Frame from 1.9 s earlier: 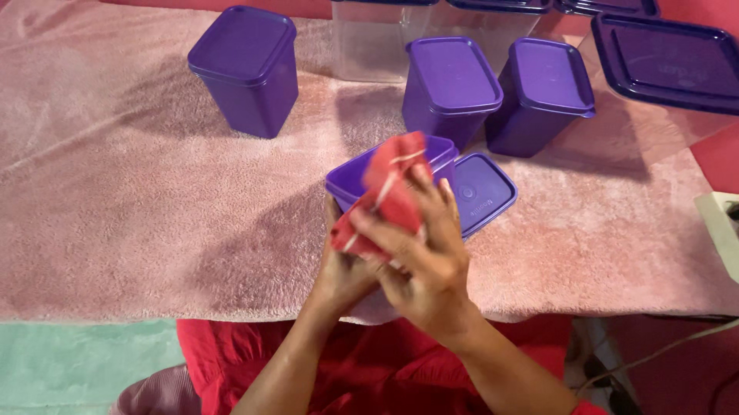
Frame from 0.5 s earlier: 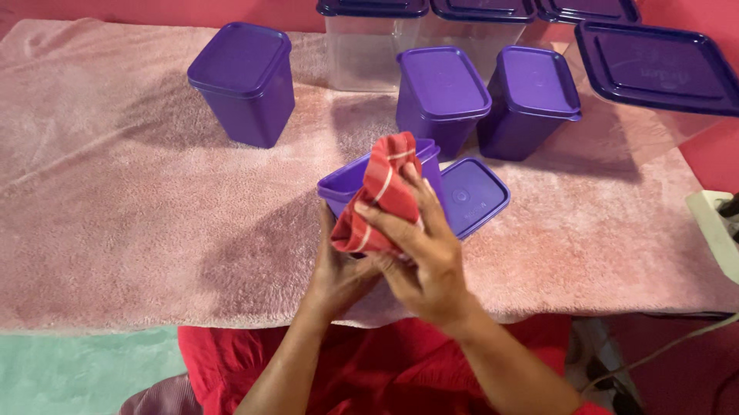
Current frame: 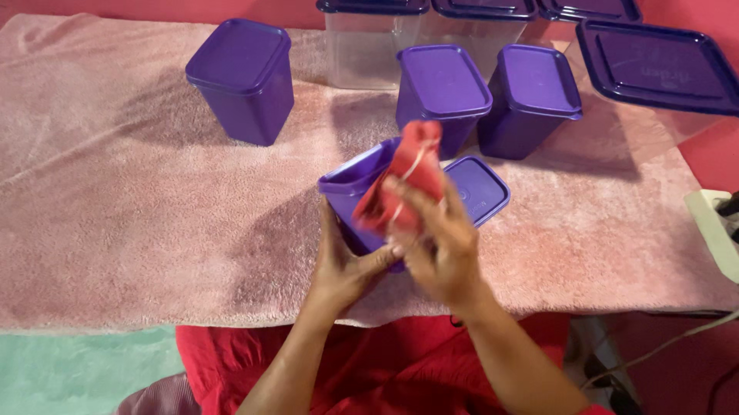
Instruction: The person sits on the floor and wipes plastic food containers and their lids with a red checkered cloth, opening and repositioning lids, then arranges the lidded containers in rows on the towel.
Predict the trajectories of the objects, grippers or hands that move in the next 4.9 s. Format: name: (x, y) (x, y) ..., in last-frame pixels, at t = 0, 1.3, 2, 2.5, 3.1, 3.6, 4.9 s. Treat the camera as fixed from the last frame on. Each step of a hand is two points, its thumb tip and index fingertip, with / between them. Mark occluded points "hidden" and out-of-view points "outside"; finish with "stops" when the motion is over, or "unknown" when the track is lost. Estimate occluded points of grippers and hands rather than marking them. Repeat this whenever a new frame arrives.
open purple plastic container: (367, 207) (409, 209) (388, 216) (375, 218) (392, 230) (379, 221) (360, 163)
red checkered cloth: (406, 184) (477, 213) (446, 193) (431, 189) (466, 189) (466, 197) (439, 196)
left hand: (399, 248)/(344, 187) (398, 232)/(337, 165) (402, 233)/(336, 165) (380, 239)/(337, 182) (359, 237)/(365, 206) (377, 256)/(328, 188) (307, 191)/(372, 181)
right hand: (399, 211)/(399, 177) (488, 192)/(477, 165) (448, 213)/(450, 177) (433, 214)/(430, 188) (476, 179)/(461, 170) (429, 226)/(456, 196) (412, 234)/(426, 204)

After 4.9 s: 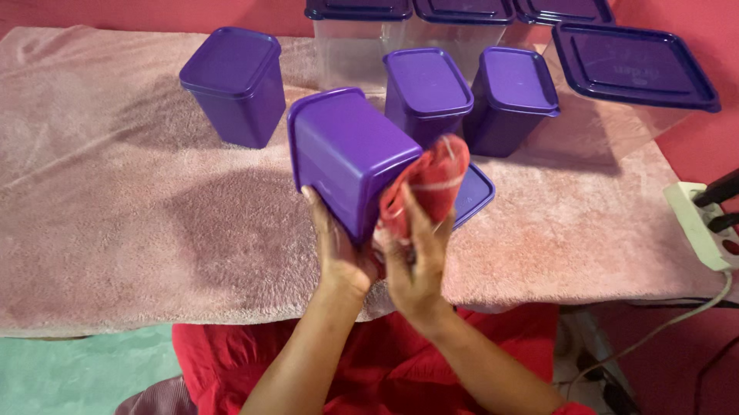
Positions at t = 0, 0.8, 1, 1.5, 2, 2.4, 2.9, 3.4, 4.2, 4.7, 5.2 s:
open purple plastic container: (349, 161) (382, 208) (383, 210) (402, 211) (396, 187) (381, 197) (387, 183) (386, 209) (343, 163) (334, 179) (334, 179)
red checkered cloth: (425, 190) (412, 185) (409, 185) (454, 272) (417, 214) (441, 237) (437, 245) (430, 236) (454, 167) (458, 184) (451, 177)
left hand: (297, 189)/(362, 179) (405, 245)/(351, 171) (402, 245)/(356, 172) (395, 258)/(373, 176) (391, 251)/(372, 149) (368, 186)/(319, 134) (389, 217)/(324, 127) (387, 253)/(375, 162) (369, 213)/(295, 143) (386, 249)/(336, 210) (449, 210)/(445, 185)
right hand: (400, 228)/(413, 199) (428, 234)/(423, 207) (422, 228)/(407, 211) (403, 224)/(399, 228) (418, 267)/(406, 215) (415, 224)/(410, 175) (410, 223)/(407, 196) (443, 271)/(420, 247) (466, 181)/(451, 158) (475, 177)/(478, 133) (460, 208)/(480, 154)

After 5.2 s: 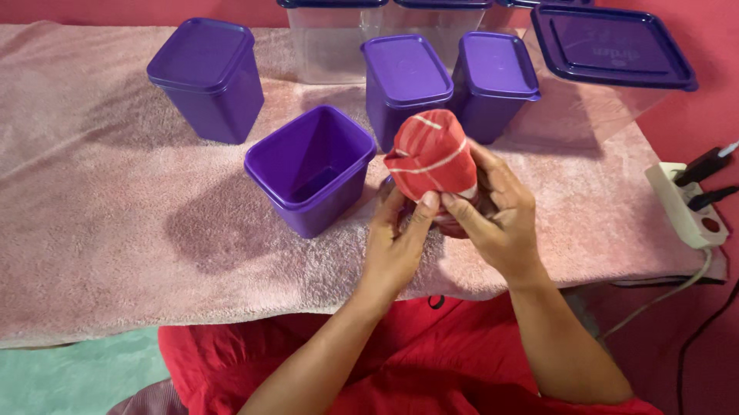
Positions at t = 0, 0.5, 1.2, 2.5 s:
open purple plastic container: (312, 169) (312, 169) (312, 169) (373, 198)
red checkered cloth: (433, 164) (432, 185) (431, 195) (393, 222)
left hand: (432, 197)/(428, 172) (403, 196)/(425, 180) (426, 202)/(403, 156) (364, 243)/(358, 168)
right hand: (443, 194)/(462, 139) (438, 203)/(450, 190) (425, 220)/(439, 152) (383, 233)/(363, 218)

